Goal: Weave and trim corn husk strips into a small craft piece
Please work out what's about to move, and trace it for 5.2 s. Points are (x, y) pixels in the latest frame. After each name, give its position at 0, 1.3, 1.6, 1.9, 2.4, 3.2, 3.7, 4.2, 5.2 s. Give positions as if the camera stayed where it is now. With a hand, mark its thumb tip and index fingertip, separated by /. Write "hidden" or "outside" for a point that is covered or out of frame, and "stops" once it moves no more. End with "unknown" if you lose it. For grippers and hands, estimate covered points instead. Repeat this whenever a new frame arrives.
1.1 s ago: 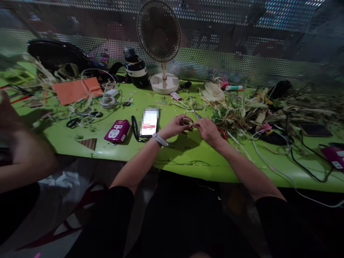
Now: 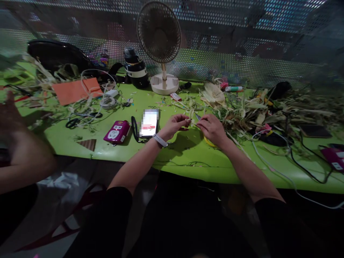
left hand: (193, 121)/(189, 120) (193, 126)/(193, 124) (195, 124)/(196, 125) (195, 123)/(195, 124) (193, 122)/(193, 121) stops
right hand: (197, 125)/(196, 125) (197, 122)/(196, 124) (199, 123)/(197, 123) (198, 123)/(197, 124) (195, 124)/(200, 119) (197, 123)/(197, 123) (197, 123)/(200, 121) (198, 123)/(195, 123) (198, 123)/(201, 116)

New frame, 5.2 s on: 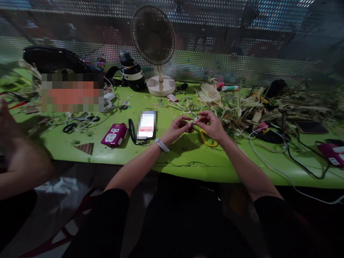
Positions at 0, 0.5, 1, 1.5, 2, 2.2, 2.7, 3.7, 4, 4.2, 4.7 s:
left hand: (194, 125)/(192, 121) (195, 130)/(193, 121) (190, 120)/(190, 123) (190, 118)/(185, 123) (192, 120)/(186, 124) (191, 119)/(187, 123) (192, 121)/(188, 123) (187, 117)/(185, 121) (189, 118)/(189, 122) (193, 121)/(191, 125) (192, 120)/(189, 121)
right hand: (195, 123)/(197, 116) (195, 129)/(196, 124) (193, 127)/(196, 125) (194, 123)/(195, 123) (194, 122)/(196, 123) (195, 122)/(196, 122) (196, 120)/(196, 121) (191, 125)/(194, 129) stops

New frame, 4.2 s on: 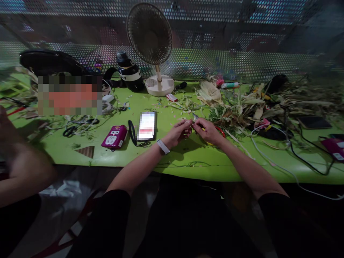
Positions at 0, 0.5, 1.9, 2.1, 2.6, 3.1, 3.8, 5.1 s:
left hand: (193, 120)/(192, 124) (192, 120)/(189, 120) (192, 121)/(191, 122) (191, 122)/(189, 119) (191, 122)/(187, 118) (190, 120)/(188, 118) (195, 126)/(189, 124) (199, 132)/(195, 134)
right hand: (192, 126)/(195, 130) (191, 127)/(195, 131) (205, 112)/(207, 123) (189, 125)/(196, 133) (189, 128)/(192, 133) (195, 122)/(196, 131) (194, 124)/(198, 130) (192, 124)/(197, 132)

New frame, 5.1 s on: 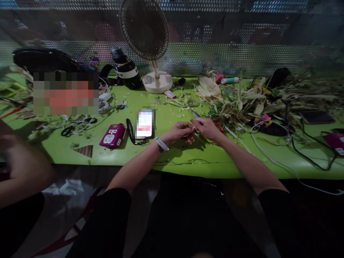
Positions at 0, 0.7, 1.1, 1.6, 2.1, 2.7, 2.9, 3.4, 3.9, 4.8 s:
left hand: (198, 129)/(194, 132) (189, 119)/(188, 119) (194, 124)/(193, 121) (196, 126)/(193, 123) (196, 129)/(191, 128) (196, 127)/(194, 127) (199, 129)/(194, 132) (198, 131)/(194, 134) (192, 120)/(190, 123) (195, 139)/(196, 125)
right hand: (191, 121)/(196, 129) (193, 118)/(195, 127) (193, 117)/(196, 125) (192, 119)/(197, 126) (190, 118)/(197, 127) (191, 117)/(198, 126) (190, 119)/(196, 127) (189, 120)/(198, 128) (192, 118)/(198, 126) (195, 114)/(203, 122)

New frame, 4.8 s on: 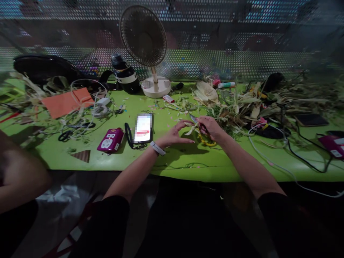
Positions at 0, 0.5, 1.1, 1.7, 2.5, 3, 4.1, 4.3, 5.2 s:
small woven corn husk piece: (192, 128) (188, 124) (185, 125) (184, 126) (187, 120) (184, 125) (187, 133) (187, 133) (188, 127)
left hand: (193, 142)/(194, 129) (188, 126)/(185, 125) (191, 125)/(186, 128) (189, 123)/(185, 125) (186, 124)/(180, 119) (190, 128)/(188, 123) (189, 126)/(186, 134) (189, 126)/(188, 136) (186, 126)/(192, 128)
right hand: (193, 118)/(201, 126) (193, 117)/(196, 131) (185, 132)/(189, 136) (185, 133)/(192, 138) (190, 124)/(191, 128) (187, 130)/(185, 132) (193, 119)/(195, 136) (188, 125)/(191, 136) (194, 119)/(193, 133)

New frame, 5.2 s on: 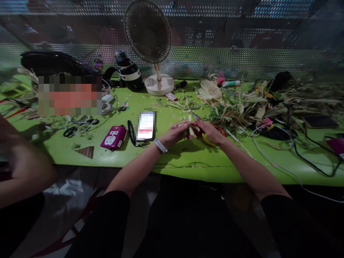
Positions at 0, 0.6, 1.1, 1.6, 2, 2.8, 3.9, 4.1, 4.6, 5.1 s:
small woven corn husk piece: (191, 126) (192, 127) (190, 121) (190, 120) (193, 118) (192, 123) (194, 120) (193, 120) (190, 123) (195, 127)
left hand: (189, 125)/(195, 126) (193, 124)/(191, 132) (191, 122)/(191, 122) (192, 123)/(189, 127) (188, 119)/(190, 122) (191, 124)/(191, 127) (187, 122)/(192, 120) (194, 126)/(194, 125) (193, 124)/(190, 125) (197, 130)/(194, 131)
right hand: (198, 118)/(196, 131) (193, 122)/(198, 132) (192, 125)/(193, 136) (188, 129)/(195, 139) (193, 123)/(198, 133) (195, 125)/(193, 120) (197, 118)/(198, 127) (194, 121)/(197, 128) (192, 123)/(198, 130) (195, 121)/(200, 132)

